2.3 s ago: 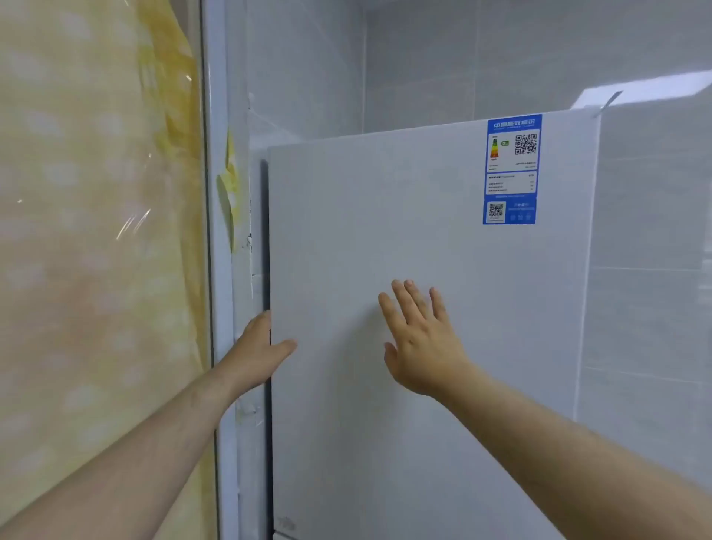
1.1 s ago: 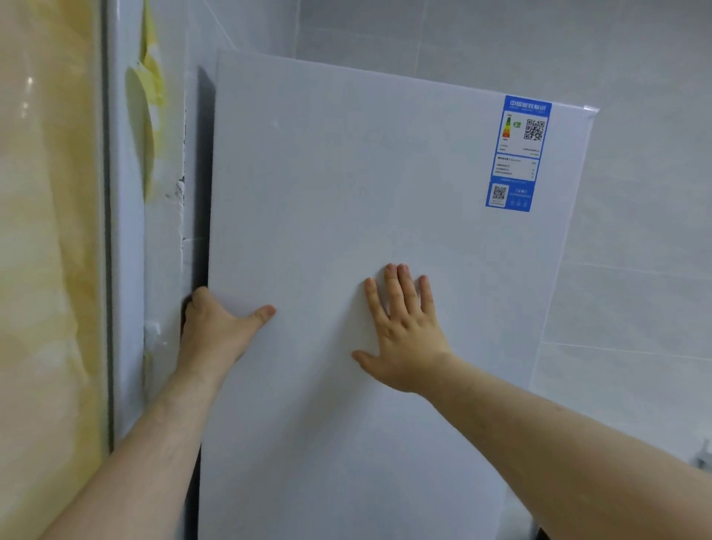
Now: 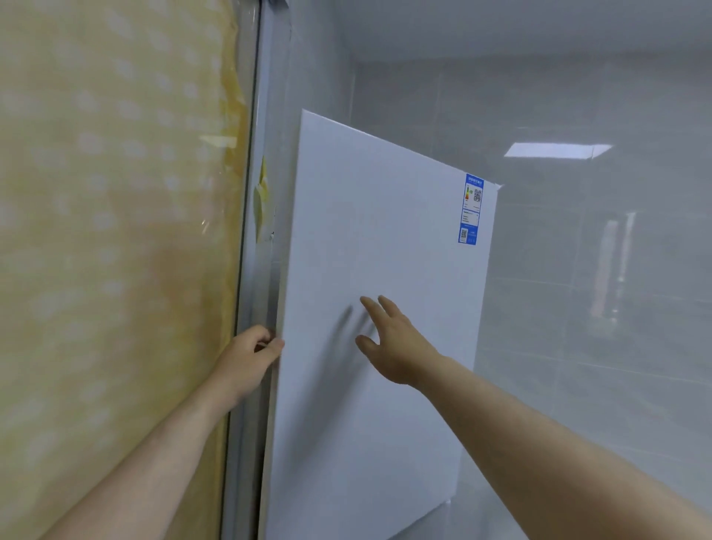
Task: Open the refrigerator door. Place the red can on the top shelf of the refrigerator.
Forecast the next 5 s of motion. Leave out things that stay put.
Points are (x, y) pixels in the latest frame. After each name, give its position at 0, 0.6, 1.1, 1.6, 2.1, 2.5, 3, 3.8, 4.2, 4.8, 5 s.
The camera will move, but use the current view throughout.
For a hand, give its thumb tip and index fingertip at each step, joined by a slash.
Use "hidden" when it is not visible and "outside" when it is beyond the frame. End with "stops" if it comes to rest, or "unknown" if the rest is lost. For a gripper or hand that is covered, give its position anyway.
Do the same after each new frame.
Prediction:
white refrigerator door: (384, 345) (438, 376) (503, 385) (524, 370) (539, 373) (537, 362) (520, 355) (520, 355) hidden hidden hidden
left hand: (283, 339)/(274, 355) (342, 347)/(360, 360) (409, 282)/(417, 257) (508, 277)/(510, 267) (618, 315)/(625, 288) (634, 321)/(644, 291) (610, 394)/(629, 351) unknown
right hand: (359, 333)/(364, 293) (430, 328)/(475, 258) (511, 352)/(598, 278) (604, 368)/outside outside outside outside unknown

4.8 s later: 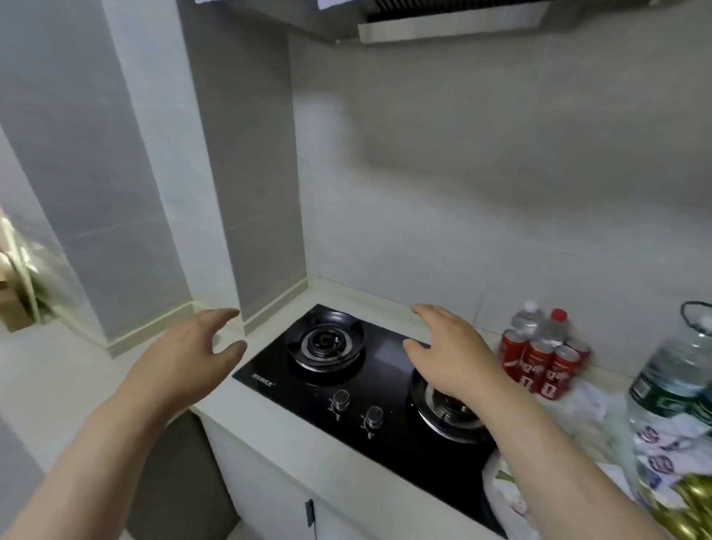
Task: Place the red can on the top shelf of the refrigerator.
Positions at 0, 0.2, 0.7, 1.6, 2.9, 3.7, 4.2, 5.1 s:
red cola can: hidden hidden (531, 441) (531, 441) (520, 371) (503, 364) (476, 364) outside
red cola can: (560, 373) (560, 373) (560, 373) (560, 373) (560, 373) (566, 378) (584, 362) (537, 445)
left hand: (244, 338)/(239, 303) (310, 351)/(308, 321) (479, 405)/(478, 371) (549, 438)/(534, 403) (533, 375)/(531, 355) (515, 365)/(512, 348) (492, 363)/(482, 344) outside/(432, 500)
right hand: (407, 334)/(411, 299) (471, 376)/(480, 343) (687, 503)/(694, 464) (657, 472)/(651, 434) (575, 360)/(577, 346) (560, 375)/(574, 364) (570, 362)/(592, 348) (543, 445)/(529, 402)

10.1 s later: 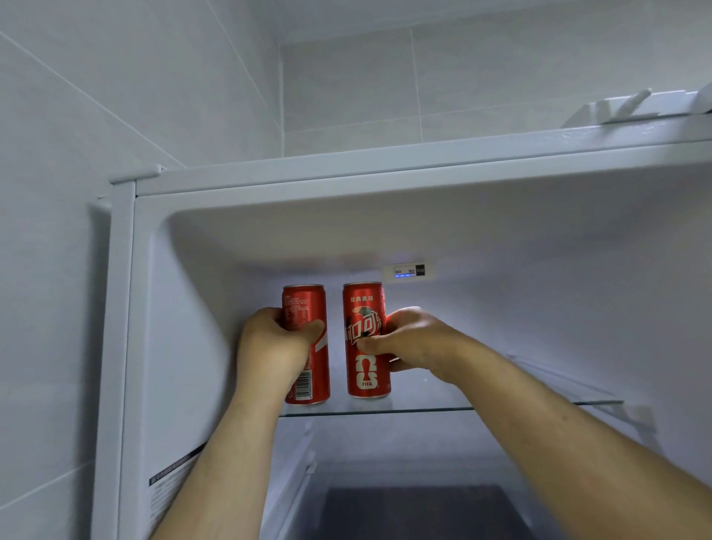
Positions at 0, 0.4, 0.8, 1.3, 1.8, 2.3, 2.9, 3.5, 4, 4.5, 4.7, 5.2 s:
red cola can: (306, 344) (325, 340) (330, 337) (330, 335) (331, 333) (329, 333) stops
red cola can: (366, 340) (381, 335) (379, 334) (371, 332) (363, 330) (358, 329) stops
left hand: (323, 320)/(309, 316) (342, 330)/(304, 276) (345, 340)/(329, 288) (342, 342)/(330, 293) (337, 339)/(330, 289) (329, 326)/(324, 300) (328, 321)/(323, 305) (334, 337)/(323, 300) (358, 322)/(335, 301) (358, 353)/(336, 348) (358, 352)/(335, 332) (458, 490)/(423, 419)
right hand: (355, 344)/(365, 334) (369, 342)/(378, 327) (375, 345)/(385, 283) (373, 344)/(363, 287) (373, 353)/(355, 310) (373, 348)/(350, 312) (365, 337)/(357, 298) (360, 337)/(357, 290) (380, 324)/(390, 302) (404, 334)/(419, 308) (420, 347)/(436, 312) outside/(571, 436)

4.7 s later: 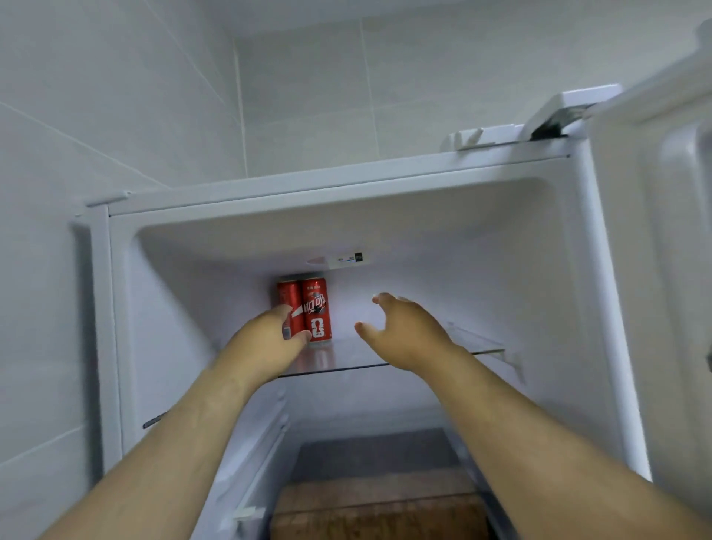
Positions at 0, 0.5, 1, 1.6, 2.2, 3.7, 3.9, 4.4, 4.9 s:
left hand: (309, 328)/(292, 313) (374, 420)/(356, 375) outside/(535, 522) unknown
right hand: (358, 321)/(376, 292) (440, 446)/(453, 376) outside unknown

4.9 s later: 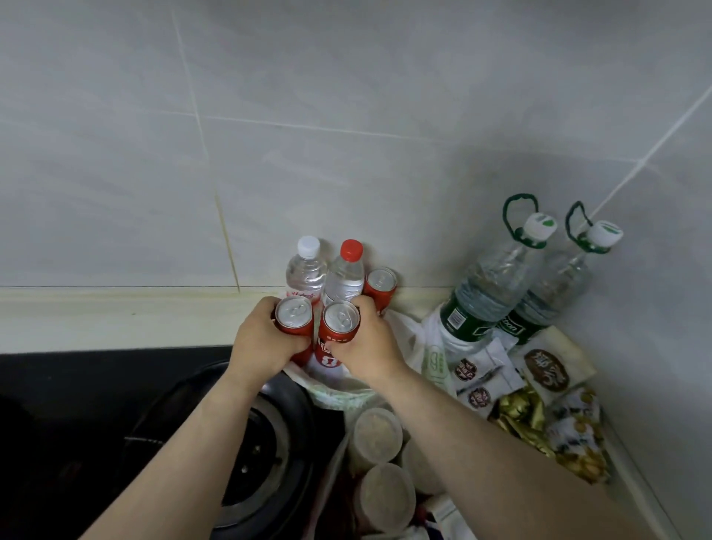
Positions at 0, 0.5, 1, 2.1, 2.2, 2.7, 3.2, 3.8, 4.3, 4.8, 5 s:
red cola can: (296, 328) (394, 351) hidden hidden hidden hidden hidden hidden hidden hidden hidden
red cola can: (336, 333) (514, 381) hidden hidden hidden hidden hidden hidden hidden hidden hidden
left hand: (307, 343)/(293, 312) (423, 400)/(416, 325) unknown
right hand: (326, 344)/(341, 308) (504, 407)/(555, 348) unknown

